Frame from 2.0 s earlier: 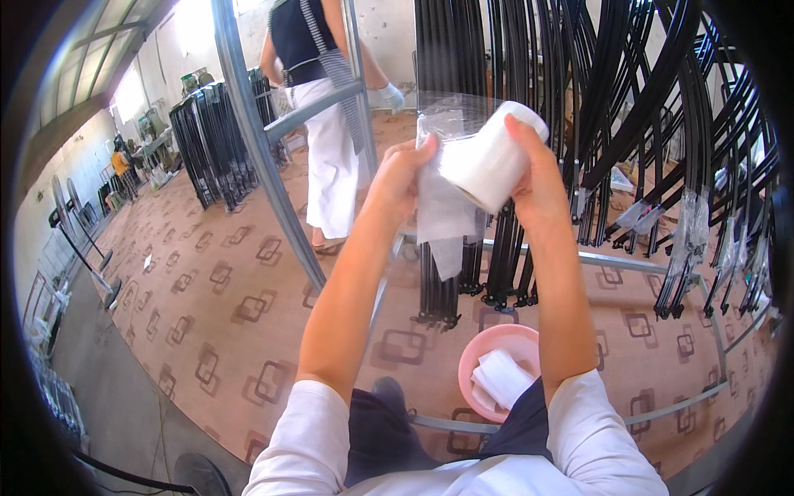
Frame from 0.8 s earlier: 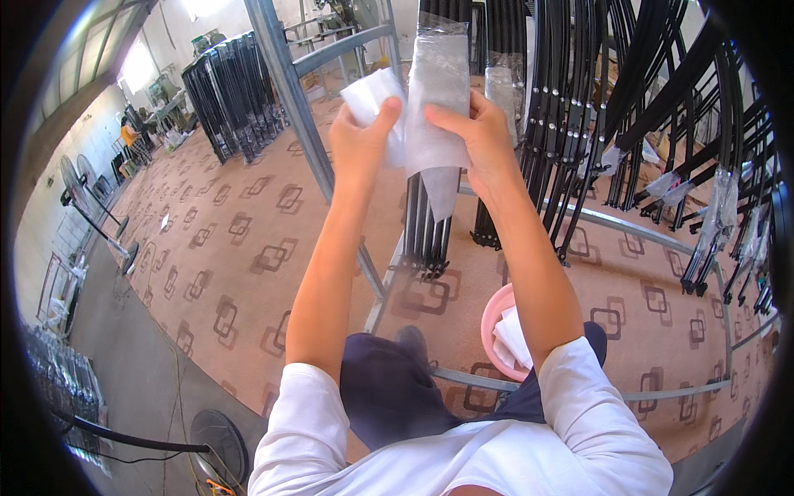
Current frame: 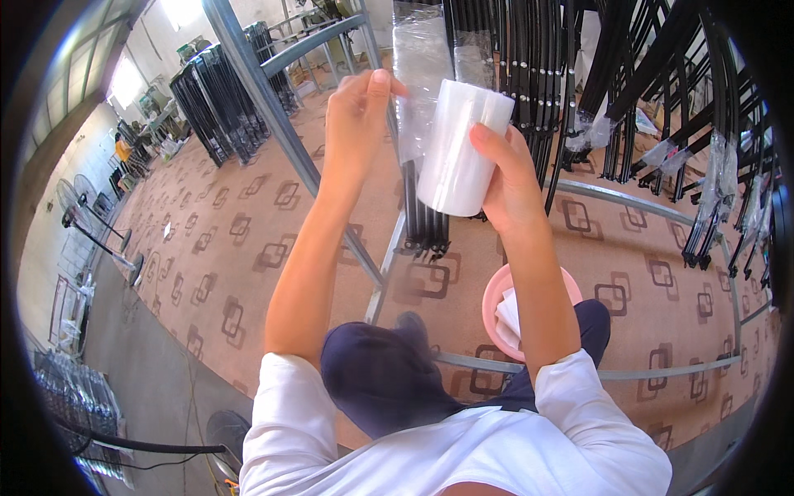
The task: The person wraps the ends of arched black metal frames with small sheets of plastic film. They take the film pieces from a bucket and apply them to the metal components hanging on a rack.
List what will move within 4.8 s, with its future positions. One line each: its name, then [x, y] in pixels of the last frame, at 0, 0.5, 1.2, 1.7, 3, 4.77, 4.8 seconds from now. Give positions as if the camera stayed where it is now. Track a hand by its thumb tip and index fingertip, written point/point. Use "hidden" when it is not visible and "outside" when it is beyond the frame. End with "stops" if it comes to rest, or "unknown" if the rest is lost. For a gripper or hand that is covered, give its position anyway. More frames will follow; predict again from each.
roll of clear stretch film: [463, 148] [507, 148] [358, 156] [445, 162] [340, 130] [389, 187] [391, 190]
film-wrapped bundle of black metal frames: [421, 99] [414, 104] [408, 112] [421, 97] [377, 112] [436, 99] [437, 99]
left hand: [408, 82]/[403, 85] [390, 59]/[420, 69] [378, 131]/[373, 128] [473, 182]/[413, 144] [336, 139]/[378, 144] [378, 210]/[406, 165] [381, 216]/[411, 169]
right hand: [473, 130]/[452, 112] [499, 124]/[494, 120] [430, 127]/[406, 127] [473, 189]/[457, 157] [384, 133]/[365, 137] [420, 156]/[414, 149] [420, 155]/[414, 149]

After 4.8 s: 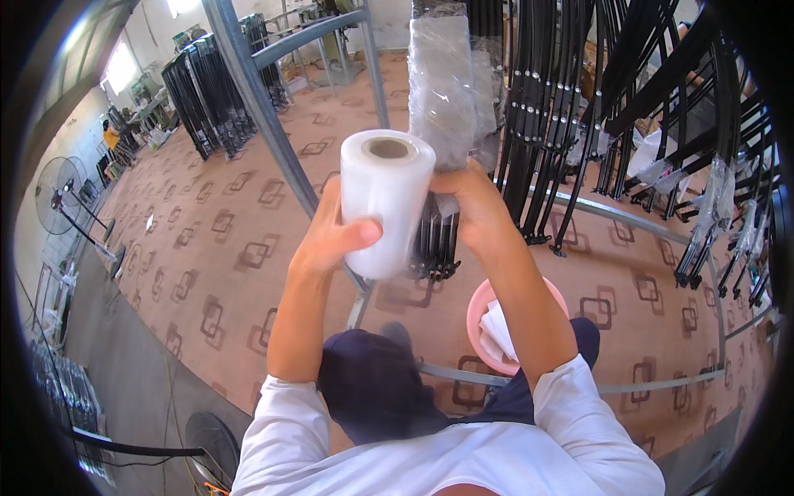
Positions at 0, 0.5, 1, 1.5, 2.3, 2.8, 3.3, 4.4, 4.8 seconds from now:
roll of clear stretch film: [385, 202] [523, 375] [480, 290] [528, 372] [505, 311] [491, 293] [493, 312] [525, 353] [532, 346]
film-wrapped bundle of black metal frames: [442, 103] [435, 103] [440, 101] [429, 101] [448, 113] [431, 109] [445, 136] stops
left hand: [374, 234]/[406, 179] [498, 410]/[525, 346] [461, 320]/[468, 250] [511, 410]/[541, 338] [499, 362]/[502, 289] [496, 342]/[494, 273] [497, 320]/[496, 300] [497, 361]/[494, 347] [490, 359]/[485, 348]
right hand: [417, 164]/[411, 156] [409, 166]/[401, 154] [414, 159]/[406, 154] [402, 168]/[395, 155] [429, 203]/[415, 189] [414, 196]/[417, 193] [476, 352]/[496, 302] [529, 353]/[524, 345] [505, 340]/[512, 331]

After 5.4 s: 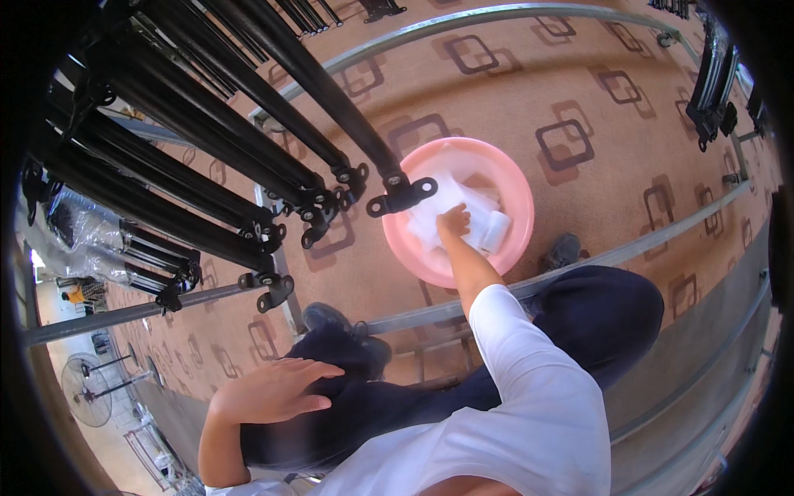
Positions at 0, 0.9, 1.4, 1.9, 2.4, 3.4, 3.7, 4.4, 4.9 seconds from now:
bundle of black metal frames with riveted brackets: [217, 143] [217, 143] [217, 143] [217, 143] hidden outside outside [166, 21] [225, 17]
white translucent film sheet: [444, 208] [447, 173] [499, 101] [573, 143] [414, 140] [544, 116] [612, 104] [329, 298] [342, 318]
left hand: [330, 402]/[337, 370] [326, 392]/[337, 364] [338, 383]/[350, 352] [140, 129]/[151, 84] unknown
right hand: [446, 214]/[460, 209] [464, 168]/[466, 170] [508, 122]/[506, 115] [598, 108]/[581, 79] [498, 29]/[487, 35] [542, 61]/[550, 79] [608, 51]/[594, 63] [236, 209]/[251, 122] [258, 171]/[283, 145]

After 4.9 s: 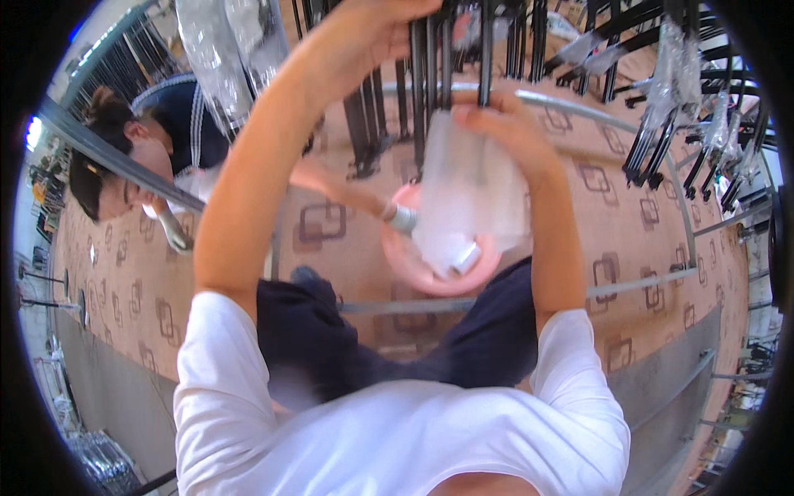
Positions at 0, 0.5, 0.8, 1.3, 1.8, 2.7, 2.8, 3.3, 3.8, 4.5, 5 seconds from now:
bundle of black metal frames with riveted brackets: [440, 31] [427, 101] [422, 102] [440, 8] [436, 9] [498, 4] [496, 4] [478, 9] [458, 19] [456, 9] [441, 3]
white translucent film sheet: [471, 184] [473, 171] [473, 173] [440, 187] [450, 193] [512, 191] [504, 179] [488, 155] [472, 144] [471, 170] [451, 183]
left hand: outside/[453, 3] outside/[501, 34] outside/[503, 24] [438, 53]/[454, 25] [445, 62]/[457, 28] [446, 56]/[445, 15] [443, 65]/[430, 9] [393, 1]/outside outside [466, 10]/[466, 6] [463, 58]/[476, 27]
right hand: [457, 109]/[451, 108] [459, 103]/[451, 105] [460, 100]/[451, 104] [441, 119]/[443, 125] [432, 132]/[442, 137] [480, 118]/[463, 91] [473, 111]/[464, 88] [460, 100]/[461, 80] [446, 98]/[448, 81] [438, 111]/[435, 86] [418, 111]/[421, 95]

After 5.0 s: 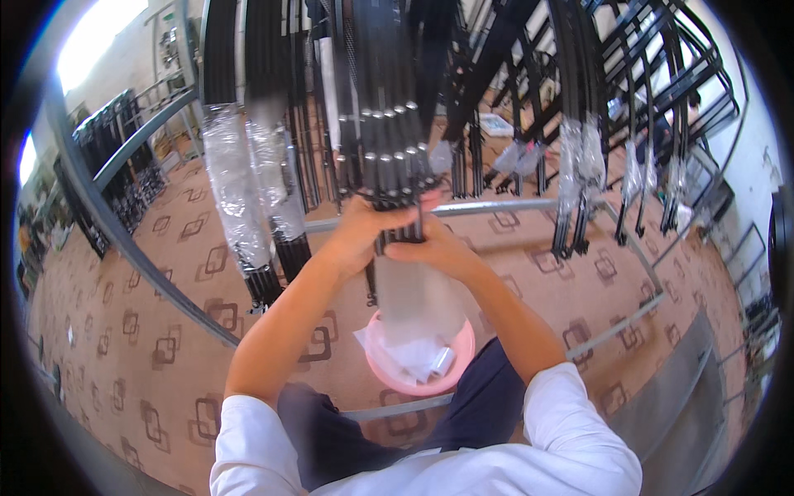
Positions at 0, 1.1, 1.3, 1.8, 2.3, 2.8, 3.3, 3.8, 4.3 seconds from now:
bundle of black metal frames with riveted brackets: [396, 155] [388, 152] [387, 152] [375, 154] [378, 156] [379, 153] [380, 156] [385, 154] [394, 154]
white translucent film sheet: [419, 298] [414, 265] [416, 264] [419, 283] [424, 263] [414, 243] [418, 187] [410, 169] [406, 175]
left hand: [418, 216]/[423, 188] [393, 211]/[381, 173] [396, 226]/[364, 174] [383, 222]/[353, 176] [386, 226]/[362, 188] [367, 203]/[367, 194] [345, 137]/[355, 130] [357, 126]/[354, 116] [380, 114]/[387, 115]
right hand: [391, 251]/[391, 238] [420, 206]/[428, 199] [415, 202]/[424, 197] [431, 265]/[408, 244] [431, 236]/[420, 222] [402, 201]/[397, 189] [406, 133]/[405, 137] [434, 120]/[430, 113] [420, 124]/[419, 131]

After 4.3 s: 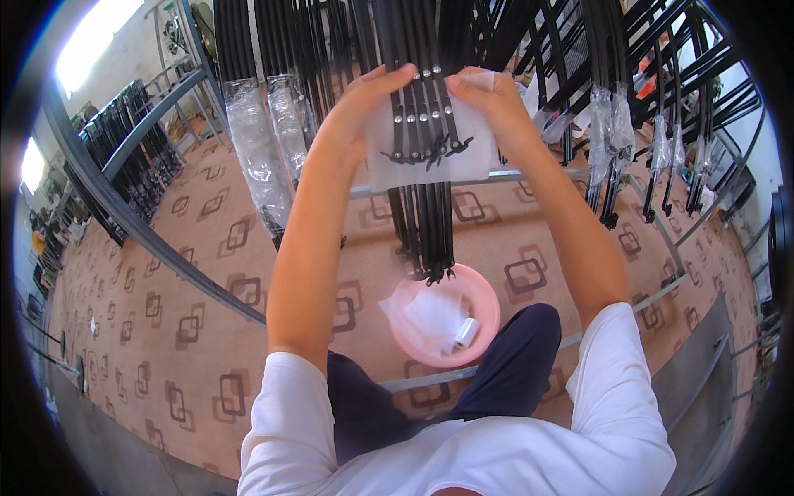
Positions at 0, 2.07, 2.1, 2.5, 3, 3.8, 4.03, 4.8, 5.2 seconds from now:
bundle of black metal frames with riveted brackets: [423, 117] [438, 115] [438, 115] [465, 112] [457, 113] [440, 115] [434, 114] [449, 108] [446, 108]
white translucent film sheet: [437, 139] [459, 125] [458, 125] [471, 132] [470, 126] [460, 130] [458, 129] [481, 128] [473, 129]
left hand: [407, 75]/[414, 77] [406, 105]/[408, 102] [405, 107]/[407, 103] [411, 139]/[422, 132] [427, 119]/[425, 118] [393, 91]/[399, 92] [396, 86]/[402, 83] [450, 108]/[449, 99] [452, 110]/[451, 98]
right hand: [449, 85]/[449, 93] [476, 51]/[460, 61] [482, 50]/[462, 59] [488, 79]/[472, 65] [477, 67]/[463, 68] [480, 94]/[461, 77] [465, 105]/[453, 74] [498, 96]/[484, 66] [489, 115]/[499, 87]

